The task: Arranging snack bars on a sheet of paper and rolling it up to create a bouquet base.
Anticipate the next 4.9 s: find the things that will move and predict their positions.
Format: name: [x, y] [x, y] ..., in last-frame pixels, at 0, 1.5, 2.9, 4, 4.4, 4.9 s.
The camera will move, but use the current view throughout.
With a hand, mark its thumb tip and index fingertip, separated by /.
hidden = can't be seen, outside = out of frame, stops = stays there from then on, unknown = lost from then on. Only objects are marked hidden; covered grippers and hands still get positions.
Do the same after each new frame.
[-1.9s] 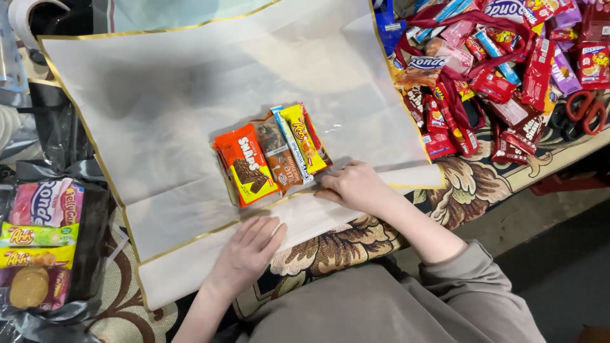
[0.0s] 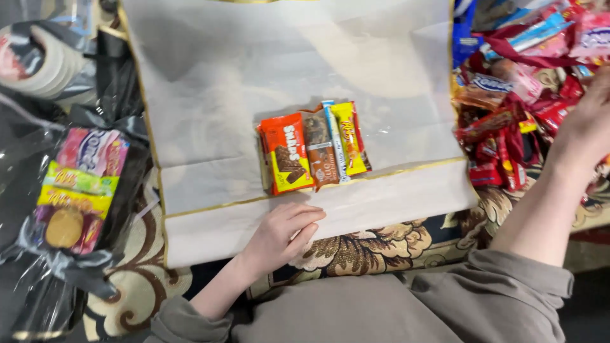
red JellyGum packet: hidden [342, 216] [284, 157] [289, 155] [300, 152] [299, 150]
left hand: [315, 226]/[324, 218] [338, 226]/[335, 228] [290, 169]/[278, 140] [281, 140]/[272, 134] [294, 137]/[284, 116] [311, 167]/[298, 136]
right hand: outside/[603, 74] [348, 190]/[345, 187] [400, 146]/[398, 150] stops

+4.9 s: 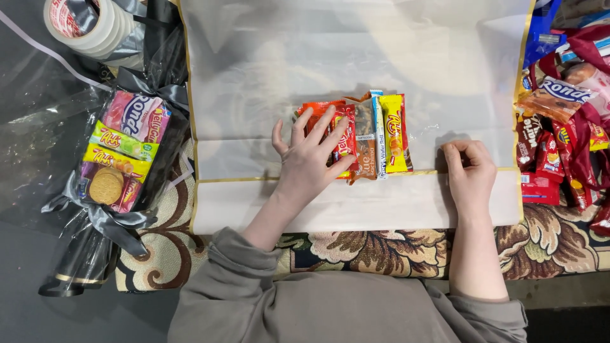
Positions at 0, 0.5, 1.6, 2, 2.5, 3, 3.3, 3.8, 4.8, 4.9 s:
left hand: [354, 155]/[345, 121] [356, 158]/[346, 118] [331, 182]/[302, 141] [329, 179]/[294, 136] [326, 176]/[292, 134] [323, 172]/[292, 134] [322, 172]/[291, 134] [320, 172]/[290, 135] [320, 188]/[297, 165] [308, 201]/[303, 190]
right hand: [450, 145]/[447, 149] [450, 144]/[447, 148] [457, 143]/[456, 141] [542, 119]/[560, 94] [567, 105]/[605, 79] outside [608, 106]/outside [593, 104]/outside [588, 114]/outside [589, 115]/outside

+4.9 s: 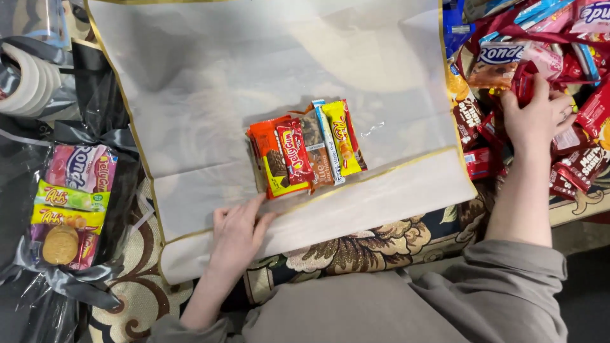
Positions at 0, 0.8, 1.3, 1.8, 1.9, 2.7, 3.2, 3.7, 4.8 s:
long purple wafer box: hidden outside outside [527, 57] [421, 129] [312, 192] [566, 58] [565, 48] [325, 185]
white gold-edged wrapping paper: [286, 122] [294, 136] stops
left hand: [270, 217]/[265, 207] [324, 254]/[323, 260] [340, 248]/[353, 247] [328, 247]/[344, 249] [320, 242]/[329, 239] [275, 207]/[275, 200] [275, 203]/[246, 175] [273, 199]/[257, 173] [272, 201]/[274, 197]
right hand: [511, 91]/[538, 77] outside outside [545, 104]/[567, 83] [459, 140]/[469, 125] [343, 186]/[341, 183] [548, 111]/[555, 111] [559, 97]/[578, 90] [347, 183]/[345, 169]

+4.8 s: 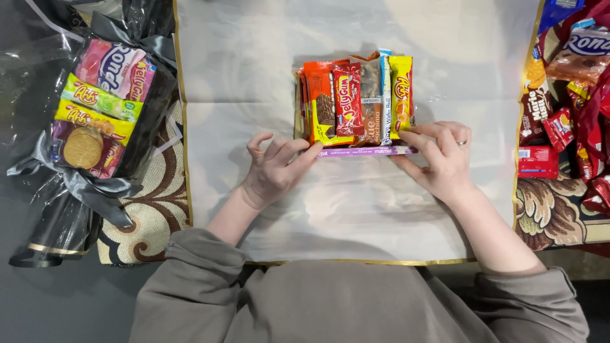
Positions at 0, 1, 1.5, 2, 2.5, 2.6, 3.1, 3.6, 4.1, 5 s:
pink JellyGum packet: outside outside outside outside outside outside outside outside [533, 111] [323, 107]
long purple wafer box: [364, 151] [573, 124] outside outside outside outside outside outside outside hidden
left hand: [314, 152]/[318, 148] [345, 128]/[347, 102] [313, 123]/[308, 92] [314, 122]/[308, 91] [314, 122]/[309, 92] [315, 121]/[309, 91] [314, 121]/[308, 92] [311, 124]/[305, 94] [305, 124]/[302, 105] [313, 102]/[312, 102]
right hand: [395, 150]/[400, 133] outside outside outside outside outside outside outside [579, 99]/[571, 96] [384, 130]/[381, 124]

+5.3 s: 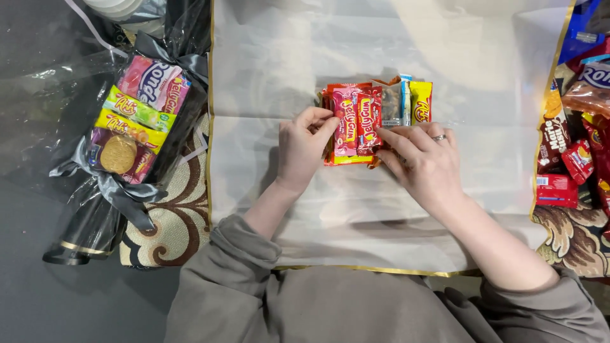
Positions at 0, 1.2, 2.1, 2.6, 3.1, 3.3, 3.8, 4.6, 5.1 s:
red JellyGum packet: [369, 121] [371, 120] [372, 119] [394, 89] [384, 92] [368, 118] [369, 114] [369, 113] [364, 113]
pink JellyGum packet: [345, 121] [353, 119] [355, 118] [356, 116] [329, 132] [339, 144] [367, 137] [372, 136] [375, 137]
left hand: [337, 120]/[332, 116] [347, 140]/[345, 121] [348, 130]/[338, 130] [343, 130]/[331, 116] [318, 147]/[317, 128] [324, 158]/[328, 140] [357, 154]/[359, 130] [344, 145]/[346, 136] [363, 147]/[366, 133]
right hand: [382, 148]/[381, 131] [379, 154]/[381, 132] [381, 132]/[392, 133] [415, 96]/[417, 80] [405, 84]/[395, 81] [384, 106]/[376, 105] [387, 100]/[381, 94] [406, 94]/[397, 86] [385, 110]/[387, 103]

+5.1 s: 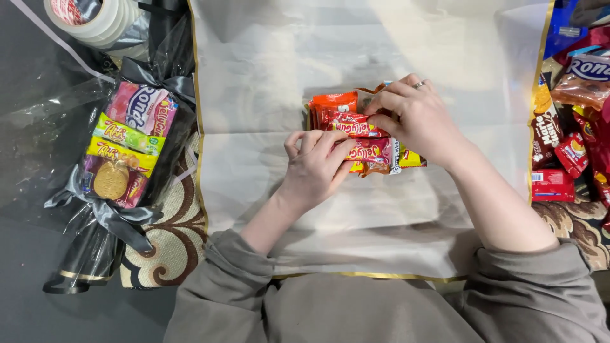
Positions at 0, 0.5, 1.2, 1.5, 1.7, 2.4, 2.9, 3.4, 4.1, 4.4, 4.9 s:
red JellyGum packet: [350, 124] [379, 101] [369, 125] [365, 126] [366, 127] [364, 127] [365, 127] [365, 127] [363, 128] [362, 125] [364, 117]
pink JellyGum packet: [360, 150] [341, 120] [340, 126] [342, 127] [343, 128] [343, 129] [341, 129] [343, 128] [341, 128] [341, 127] [338, 118]
left hand: [351, 157]/[353, 144] [349, 135]/[335, 138] [336, 133]/[328, 118] [336, 136]/[329, 120] [335, 137]/[329, 119] [339, 142]/[331, 121] [334, 137]/[331, 116] [339, 141]/[327, 127] [338, 134]/[327, 118] [336, 125]/[324, 131] [328, 114]/[324, 120]
right hand: [372, 118]/[372, 111] [399, 105]/[404, 104] [386, 128]/[387, 118] [379, 130]/[380, 123] [378, 133]/[380, 127] [379, 137]/[378, 130] [449, 114]/[445, 109] [402, 137]/[404, 130] [377, 141]/[384, 141] [375, 136]/[382, 140] [377, 126]/[382, 129]

